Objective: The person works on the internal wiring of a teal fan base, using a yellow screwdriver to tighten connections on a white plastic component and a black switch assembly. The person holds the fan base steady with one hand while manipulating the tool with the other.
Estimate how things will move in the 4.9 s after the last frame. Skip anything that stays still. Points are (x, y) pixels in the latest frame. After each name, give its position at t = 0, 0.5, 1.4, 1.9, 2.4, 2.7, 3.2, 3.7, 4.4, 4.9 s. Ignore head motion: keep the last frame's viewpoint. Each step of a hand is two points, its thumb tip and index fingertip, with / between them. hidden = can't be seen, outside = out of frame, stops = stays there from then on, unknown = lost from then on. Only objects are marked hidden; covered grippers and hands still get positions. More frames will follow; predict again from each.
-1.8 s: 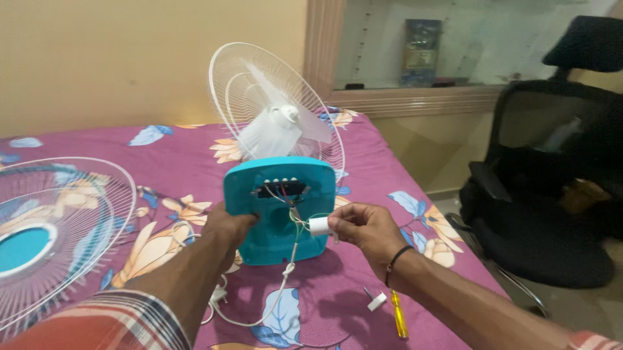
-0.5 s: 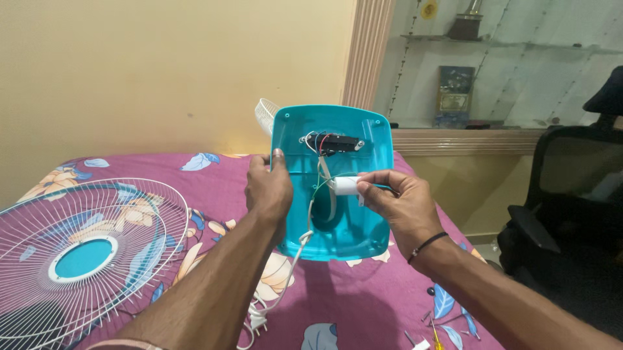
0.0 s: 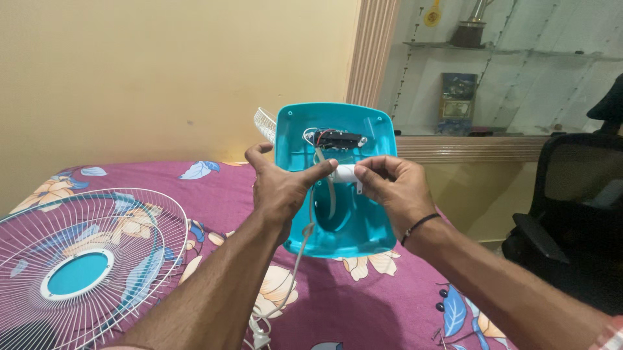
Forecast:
teal table fan: (336, 181) (331, 172) (334, 168) (337, 166) (338, 163) (332, 159) (329, 155) (327, 152) (323, 149) (323, 150)
white cylindrical capacitor: (346, 174) (339, 162) (338, 157) (346, 159) (346, 155) (341, 146) (340, 141) (335, 136) (332, 130) (335, 136)
left hand: (337, 167)/(268, 147) (333, 161)/(250, 116) (344, 161)/(297, 118) (340, 156)/(317, 124) (343, 162)/(327, 126) (335, 149)/(319, 114) (331, 148)/(334, 137) (323, 142)/(325, 135) (327, 137)/(321, 130) (331, 145)/(323, 136)
right hand: (360, 170)/(357, 171) (347, 155)/(348, 157) (346, 147)/(347, 150) (350, 145)/(350, 149) (353, 142)/(352, 146) (359, 132)/(357, 136) (356, 134)/(354, 136) (355, 129)/(357, 130) (355, 141)/(352, 137) (356, 142)/(354, 139)

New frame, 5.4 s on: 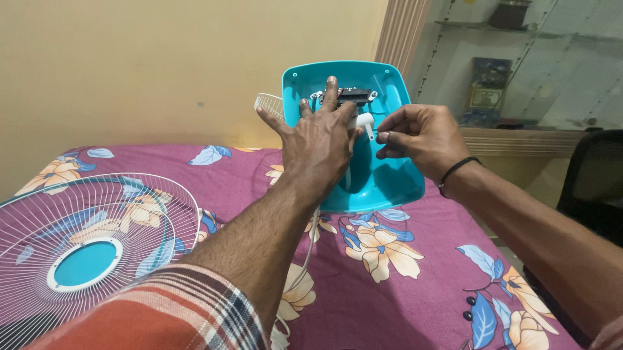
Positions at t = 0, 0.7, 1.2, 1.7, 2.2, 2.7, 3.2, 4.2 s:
right hand: (384, 135)/(382, 131) (380, 138)/(380, 136) (377, 138)/(382, 142) (380, 137)/(386, 139) (377, 137)/(375, 135) (366, 134)/(381, 141) (385, 142)/(382, 132) (504, 207)/(502, 199)

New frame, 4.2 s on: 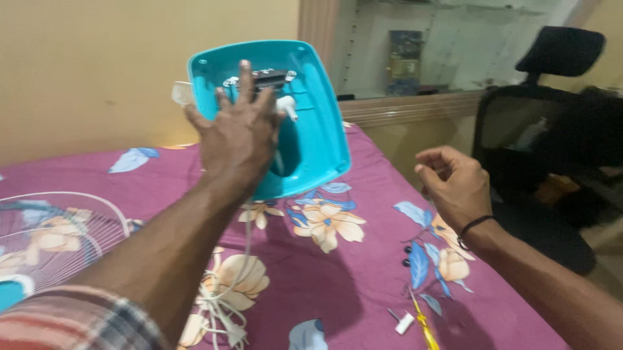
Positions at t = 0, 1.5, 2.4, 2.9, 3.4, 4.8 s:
teal table fan: (270, 119) (271, 135) (292, 129) stops
white cylindrical capacitor: (285, 105) (286, 119) (305, 118) (301, 114) (299, 111) (295, 111)
yellow screwdriver: (423, 322) (418, 322) (414, 204) (415, 124) (426, 93) (381, 111)
left hand: (280, 114)/(270, 93) (278, 132)/(269, 112) (297, 127)/(291, 115) (296, 127)/(287, 115) (292, 123)/(282, 110) (293, 123)/(272, 96)
right hand: (421, 169)/(419, 162) (414, 330)/(414, 307) (395, 210)/(395, 187) (378, 132)/(387, 122) (394, 100)/(387, 97) (372, 119)/(368, 108)

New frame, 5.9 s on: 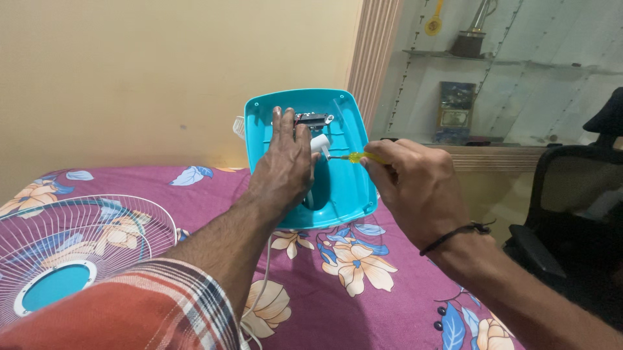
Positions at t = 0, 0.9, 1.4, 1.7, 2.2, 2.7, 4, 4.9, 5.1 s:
right hand: (364, 162)/(366, 149) (364, 162)/(370, 152) (364, 154)/(368, 148) (354, 150)/(363, 152) (379, 144)/(381, 176) (382, 164)/(381, 152) (363, 136)/(372, 142) (374, 163)/(374, 154) (372, 167)/(371, 154)

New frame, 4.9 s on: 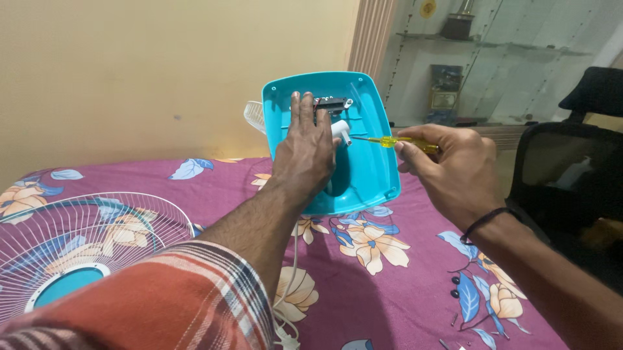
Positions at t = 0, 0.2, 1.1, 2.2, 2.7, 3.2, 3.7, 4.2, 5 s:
yellow screwdriver: (392, 142) (389, 144) (390, 143) (378, 143) (383, 142) (382, 141) (381, 139) (374, 133) (397, 138)
right hand: (401, 145)/(399, 136) (399, 148)/(396, 137) (398, 146)/(395, 137) (382, 148)/(381, 136) (386, 146)/(385, 137) (386, 144)/(387, 135) (387, 143)/(387, 135) (374, 127)/(384, 123) (403, 138)/(400, 129)

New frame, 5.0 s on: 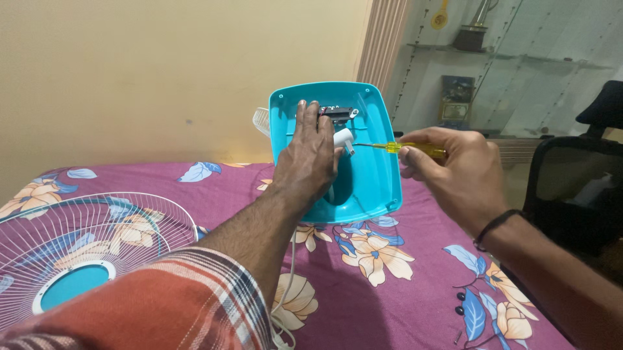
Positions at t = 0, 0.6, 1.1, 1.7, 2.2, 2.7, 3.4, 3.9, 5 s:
yellow screwdriver: (398, 148) (392, 152) (385, 155) (376, 152) (384, 149) (376, 151) (382, 155) (375, 149) (381, 159)
left hand: (341, 151)/(323, 118) (341, 151)/(324, 116) (342, 150)/(324, 115) (344, 150)/(323, 114) (345, 151)/(324, 116) (344, 150)/(325, 117) (343, 147)/(335, 134) (339, 146)/(328, 122) (341, 147)/(332, 127)
right hand: (404, 148)/(402, 139) (399, 155)/(395, 143) (388, 156)/(393, 145) (383, 146)/(393, 157) (376, 154)/(379, 142) (380, 147)/(388, 148) (385, 148)/(397, 168) (379, 149)/(385, 154) (382, 149)/(377, 153)

